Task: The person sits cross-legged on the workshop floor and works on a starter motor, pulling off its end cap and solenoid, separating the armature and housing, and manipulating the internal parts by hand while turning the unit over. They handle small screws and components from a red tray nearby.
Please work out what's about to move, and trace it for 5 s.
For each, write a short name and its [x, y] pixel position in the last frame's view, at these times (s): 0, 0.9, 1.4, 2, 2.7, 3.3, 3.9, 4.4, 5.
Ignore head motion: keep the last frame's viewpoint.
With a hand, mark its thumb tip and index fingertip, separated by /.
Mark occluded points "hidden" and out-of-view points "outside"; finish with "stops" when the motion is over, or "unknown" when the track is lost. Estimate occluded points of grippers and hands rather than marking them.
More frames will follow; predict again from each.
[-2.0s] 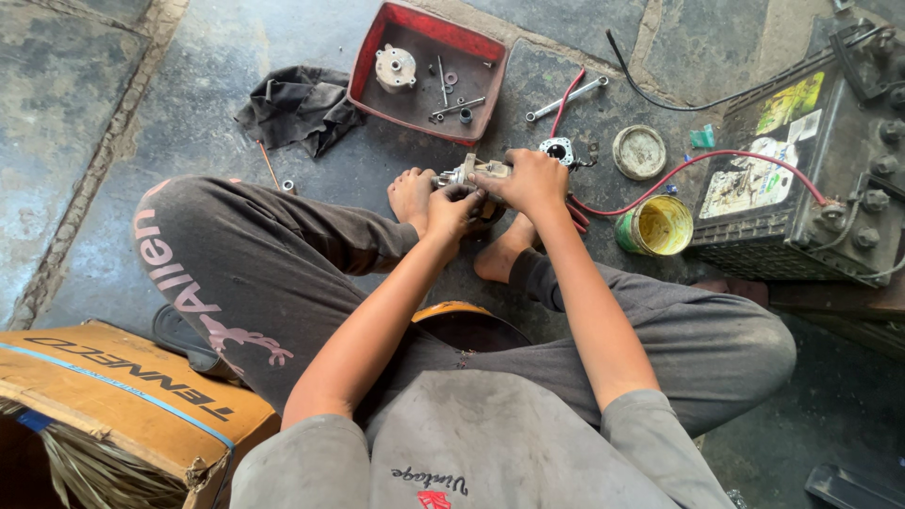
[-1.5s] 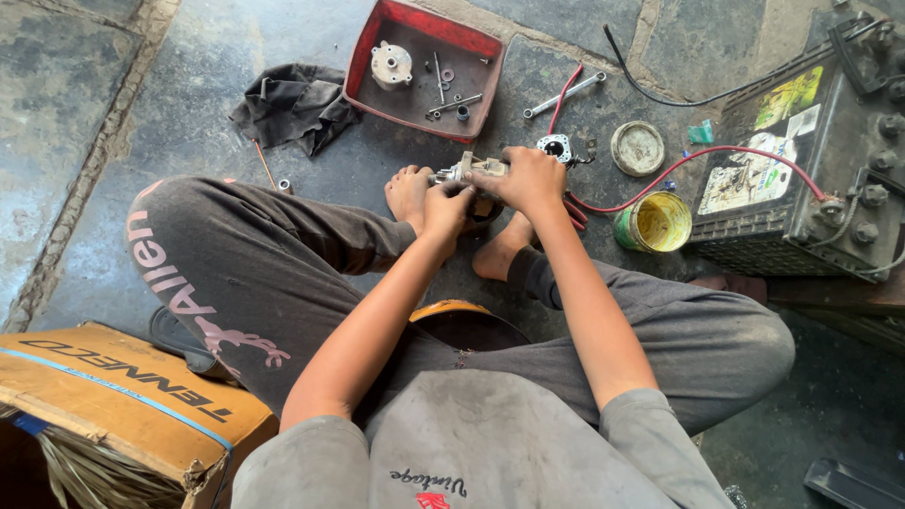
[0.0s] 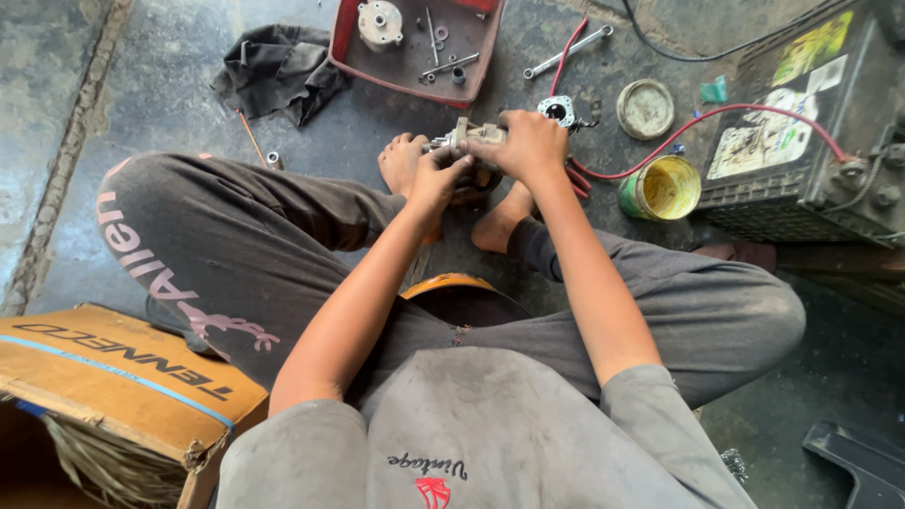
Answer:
left hand: [473, 158]/[474, 158] [475, 161]/[475, 167] [475, 169]/[461, 165] [467, 181]/[443, 158] [477, 174]/[442, 159] [473, 164]/[439, 155] [480, 158]/[451, 166] [483, 154]/[453, 174] [480, 152]/[452, 160]

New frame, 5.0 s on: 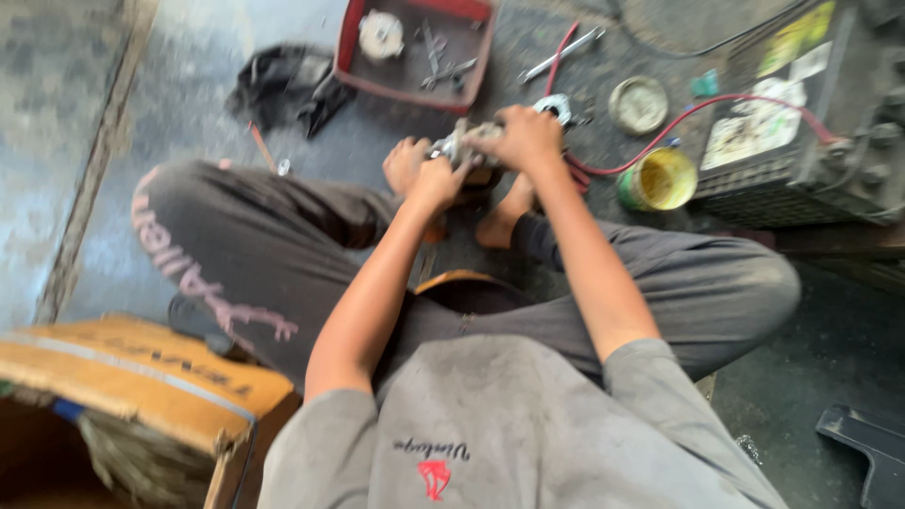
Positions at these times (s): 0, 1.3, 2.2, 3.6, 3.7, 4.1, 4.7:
starter motor drive housing with solenoid: [468, 144] [466, 143] [455, 153] [447, 152] [444, 153] [442, 153] [472, 148]
left hand: [481, 153]/[455, 163] [475, 147]/[480, 159] [453, 163]/[443, 155] [452, 162]/[445, 146] [452, 161]/[445, 146] [454, 153]/[431, 131] [494, 151]/[471, 124]
right hand: [459, 143]/[498, 123] [458, 142]/[498, 131] [442, 153]/[486, 141] [437, 146]/[463, 128] [435, 142]/[459, 124] [439, 132]/[459, 133] [474, 132]/[479, 125]

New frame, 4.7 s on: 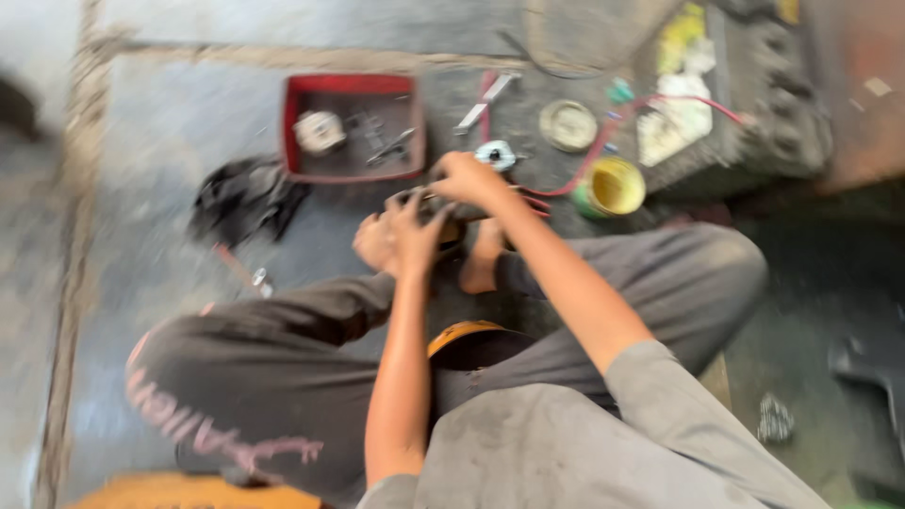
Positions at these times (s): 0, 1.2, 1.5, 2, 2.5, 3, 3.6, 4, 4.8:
starter motor drive housing with solenoid: [431, 206] [451, 193] [457, 194] [441, 203] [432, 207] [429, 205] [407, 230] [411, 230] [417, 230]
armature with copper commutator: hidden hidden hidden hidden hidden [483, 170] [443, 233] [437, 204] [434, 206]
left hand: [452, 205]/[425, 186] [473, 171]/[449, 167] [475, 179]/[453, 174] [463, 203]/[428, 186] [444, 227]/[414, 200] [430, 231]/[411, 190] [414, 250]/[375, 217] [413, 250]/[376, 218] [410, 215]/[384, 196]
right hand: [429, 192]/[432, 184] [516, 145]/[509, 175] [500, 155]/[495, 160] [486, 164]/[489, 173] [463, 168]/[486, 177] [408, 204]/[437, 185] [414, 172]/[427, 168] [417, 159]/[406, 173] [486, 171]/[505, 159]

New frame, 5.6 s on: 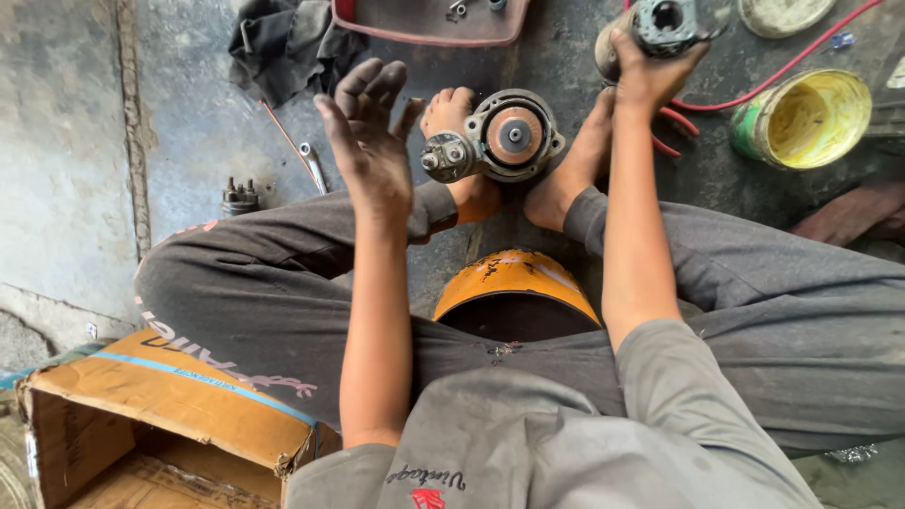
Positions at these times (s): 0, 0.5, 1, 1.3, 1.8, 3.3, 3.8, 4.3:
starter motor drive housing with solenoid: [488, 146] [488, 146] [501, 149] [499, 161] stops
armature with copper commutator: [515, 134] [515, 134] [515, 134] [515, 134] [502, 114] hidden hidden [507, 93]
cylindrical motor casing with brush plate: [643, 37] outside outside outside [902, 207] hidden hidden hidden
left hand: [344, 101]/[383, 71] [480, 167]/[474, 114] [514, 155]/[469, 108] [476, 120]/[481, 58] [471, 108]/[462, 88] unknown
right hand: [615, 10]/outside outside outside outside [843, 235]/outside unknown

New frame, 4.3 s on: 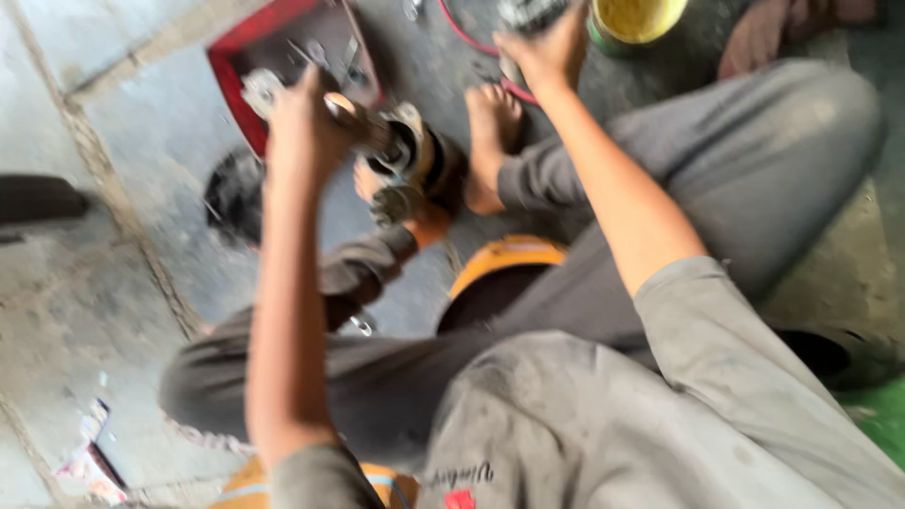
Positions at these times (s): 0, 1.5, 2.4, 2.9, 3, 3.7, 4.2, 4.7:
starter motor drive housing with solenoid: [400, 167] [404, 173] [397, 174] [402, 177] [399, 179] [417, 172] [431, 156] [420, 150]
armature with copper commutator: [349, 119] [336, 130] [351, 135] [380, 150] stops
left hand: [365, 122]/[332, 91] [400, 107]/[360, 94] [393, 134]/[360, 113] [401, 132]/[392, 119] [393, 129]/[386, 120] [385, 133]/[356, 100] [398, 134]/[384, 141] [409, 124]/[382, 111]

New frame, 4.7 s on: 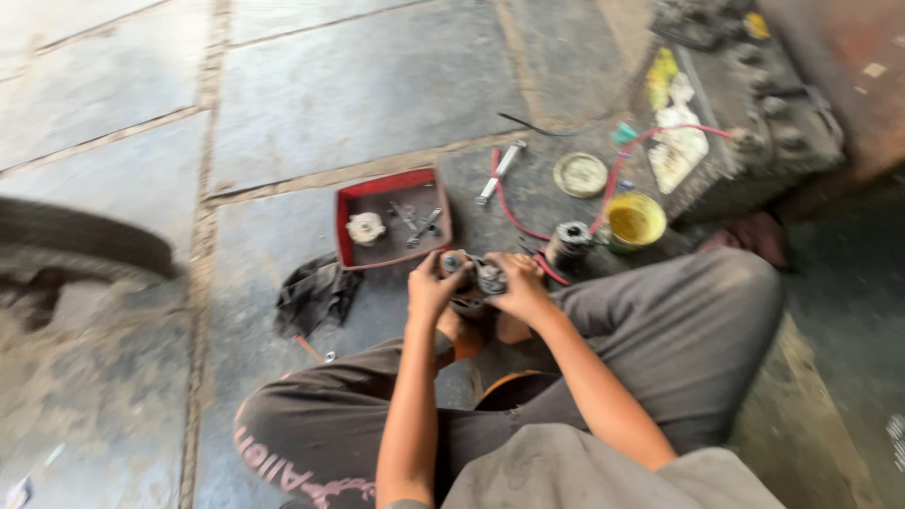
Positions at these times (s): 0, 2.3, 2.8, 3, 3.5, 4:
starter motor drive housing with solenoid: [475, 283] [485, 270] [485, 263] [487, 257] [495, 251] [492, 265]
armature with copper commutator: [454, 266] [458, 259] [457, 255] [458, 248] [464, 247] [459, 261]
left hand: [470, 265]/[450, 255] [474, 250]/[460, 249] [473, 248]/[460, 248] [477, 241]/[458, 237] [480, 240]/[462, 240] [476, 255]/[457, 259]

